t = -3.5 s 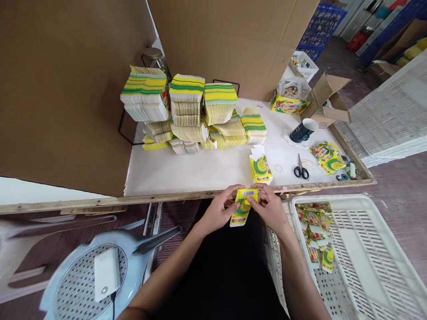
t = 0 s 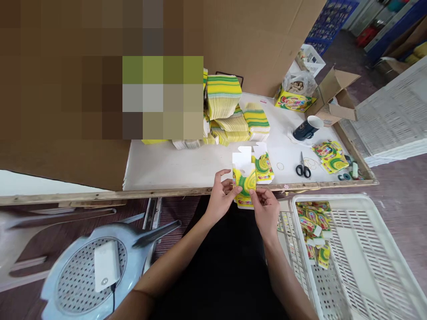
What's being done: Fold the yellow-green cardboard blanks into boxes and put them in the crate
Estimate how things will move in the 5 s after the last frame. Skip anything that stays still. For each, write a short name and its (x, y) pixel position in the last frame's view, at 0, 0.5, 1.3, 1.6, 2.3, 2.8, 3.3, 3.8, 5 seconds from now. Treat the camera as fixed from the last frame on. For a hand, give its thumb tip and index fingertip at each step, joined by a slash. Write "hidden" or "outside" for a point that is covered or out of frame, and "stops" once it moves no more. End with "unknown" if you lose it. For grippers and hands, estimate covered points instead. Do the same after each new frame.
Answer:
yellow-green cardboard box: (244, 184) (248, 204) (247, 203) (250, 207) hidden hidden hidden hidden hidden
yellow-green cardboard box: (263, 164) (263, 164) (263, 164) (263, 164) (262, 164) (265, 165) (240, 184) (245, 183) (248, 202)
left hand: (242, 187)/(233, 172) (247, 206)/(243, 188) (247, 202)/(249, 182) (252, 206)/(251, 186) (254, 202)/(253, 189) (245, 188)/(245, 179) (236, 184)/(246, 181) (243, 187)/(233, 171) (249, 201)/(251, 183)
right hand: (250, 190)/(251, 191) (256, 193)/(256, 187) (251, 196)/(255, 184) (256, 192)/(254, 186) (264, 173)/(274, 169) (274, 176)/(275, 177) (252, 192)/(252, 187) (251, 191)/(254, 188) (255, 194)/(254, 185)

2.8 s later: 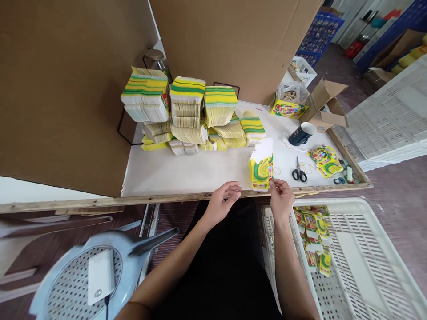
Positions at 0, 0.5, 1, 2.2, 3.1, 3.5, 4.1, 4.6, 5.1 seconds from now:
yellow-green cardboard box: (261, 170) (237, 188) (241, 187) (245, 206) (335, 211) hidden hidden hidden hidden
yellow-green cardboard box: hidden (259, 169) (259, 169) (259, 169) (259, 169) (260, 166) (238, 189) (239, 188) (236, 190)
left hand: (242, 192)/(241, 183) (232, 188)/(243, 185) (240, 191)/(230, 176) (245, 204)/(247, 187) (251, 200)/(247, 183) (237, 195)/(235, 185) (236, 194)/(244, 181) (236, 192)/(241, 185) (233, 187)/(234, 184)
right hand: (269, 180)/(271, 181) (248, 196)/(248, 191) (247, 195)/(251, 192) (251, 198)/(250, 189) (289, 185)/(298, 180) (262, 176)/(269, 174) (246, 195)/(247, 190) (246, 197)/(245, 196) (244, 200)/(244, 201)

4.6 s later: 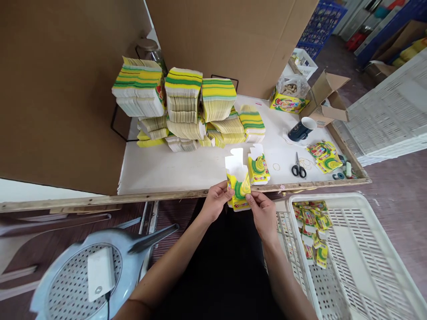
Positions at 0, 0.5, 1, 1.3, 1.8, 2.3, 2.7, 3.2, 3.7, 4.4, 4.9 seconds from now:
yellow-green cardboard box: (239, 186) (236, 188) (243, 194) (244, 201) (245, 203) (244, 202) (247, 205) (341, 226) hidden hidden hidden
yellow-green cardboard box: (259, 166) (259, 166) (259, 166) (259, 166) (259, 166) (259, 166) (259, 166) (259, 166) (259, 164) (238, 189) (236, 186)
left hand: (236, 190)/(241, 183) (233, 184)/(234, 181) (241, 195)/(231, 178) (243, 202)/(243, 188) (244, 203)/(241, 181) (243, 202)/(244, 184) (247, 204)/(245, 185) (251, 199)/(246, 179) (240, 194)/(238, 183) (234, 191)/(245, 183) (236, 185)/(236, 181)
right hand: (246, 195)/(245, 194) (245, 197)/(244, 199) (251, 193)/(255, 180) (252, 194)/(251, 183) (262, 190)/(261, 177) (248, 197)/(250, 184) (249, 193)/(250, 183) (301, 187)/(316, 183) (260, 175)/(269, 173) (247, 195)/(248, 191) (242, 195)/(243, 198)

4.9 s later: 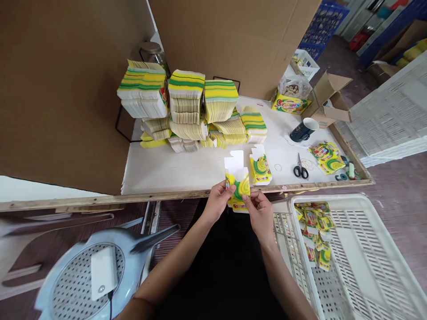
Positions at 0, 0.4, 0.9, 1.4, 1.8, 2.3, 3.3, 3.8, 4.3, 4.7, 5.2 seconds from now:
yellow-green cardboard box: (238, 187) (244, 195) (248, 208) (245, 204) (248, 208) hidden hidden hidden hidden hidden hidden
yellow-green cardboard box: (260, 166) (260, 166) (260, 166) (260, 166) (260, 166) (260, 166) (260, 166) (242, 194) (237, 194) (239, 191) (243, 208)
left hand: (237, 186)/(237, 181) (241, 195)/(235, 176) (247, 207)/(239, 177) (245, 201)/(248, 185) (249, 204)/(248, 187) (248, 246)/(254, 235) (246, 262)/(248, 262) (240, 199)/(246, 186) (237, 192)/(242, 188) (240, 194)/(229, 180) (244, 206)/(241, 191)
right hand: (244, 196)/(245, 198) (249, 194)/(254, 180) (257, 193)/(255, 194) (249, 199)/(251, 185) (253, 194)/(252, 184) unknown

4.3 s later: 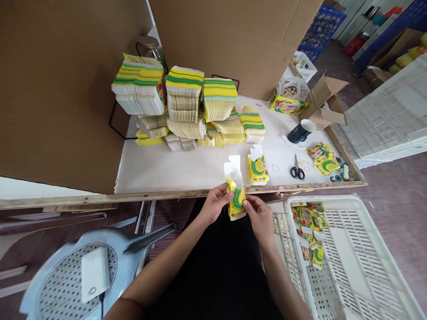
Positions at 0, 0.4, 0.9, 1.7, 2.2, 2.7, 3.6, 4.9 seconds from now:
yellow-green cardboard box: (236, 195) (237, 191) (241, 208) (243, 207) (320, 202) hidden hidden hidden
yellow-green cardboard box: (258, 167) (258, 167) (258, 167) (258, 167) (258, 167) (258, 166) (230, 188) (241, 195)
left hand: (235, 192)/(240, 188) (238, 194)/(227, 180) (242, 206)/(239, 191) (243, 203)/(242, 187) (249, 204)/(247, 185) (237, 199)/(237, 190) (232, 190)/(241, 179) (239, 197)/(234, 179)
right hand: (243, 200)/(242, 197) (243, 198)/(245, 198) (251, 197)/(248, 196) (244, 198)/(248, 188) (300, 192)/(310, 189) (259, 175)/(267, 173) (240, 197)/(240, 195) (248, 194)/(250, 181)

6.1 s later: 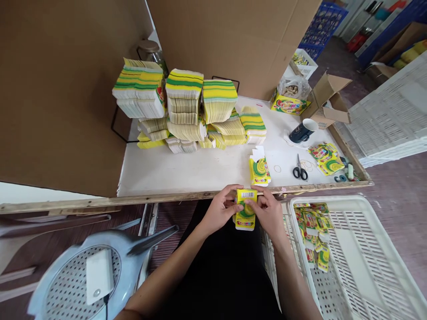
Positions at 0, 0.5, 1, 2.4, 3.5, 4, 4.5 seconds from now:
yellow-green cardboard box: (260, 168) (260, 168) (259, 167) (236, 192) (245, 217) (245, 214) (245, 212)
left hand: (247, 206)/(244, 188) (252, 205)/(250, 189) (240, 199)/(240, 189) (232, 189)/(239, 186) (245, 214)/(244, 197) (245, 209)/(246, 192) (246, 209)/(244, 190)
right hand: (248, 198)/(251, 188) (294, 187)/(305, 185) (261, 177)/(269, 175) (242, 201)/(240, 202) (255, 201)/(253, 198) (259, 200)/(251, 192) (248, 201)/(250, 191)

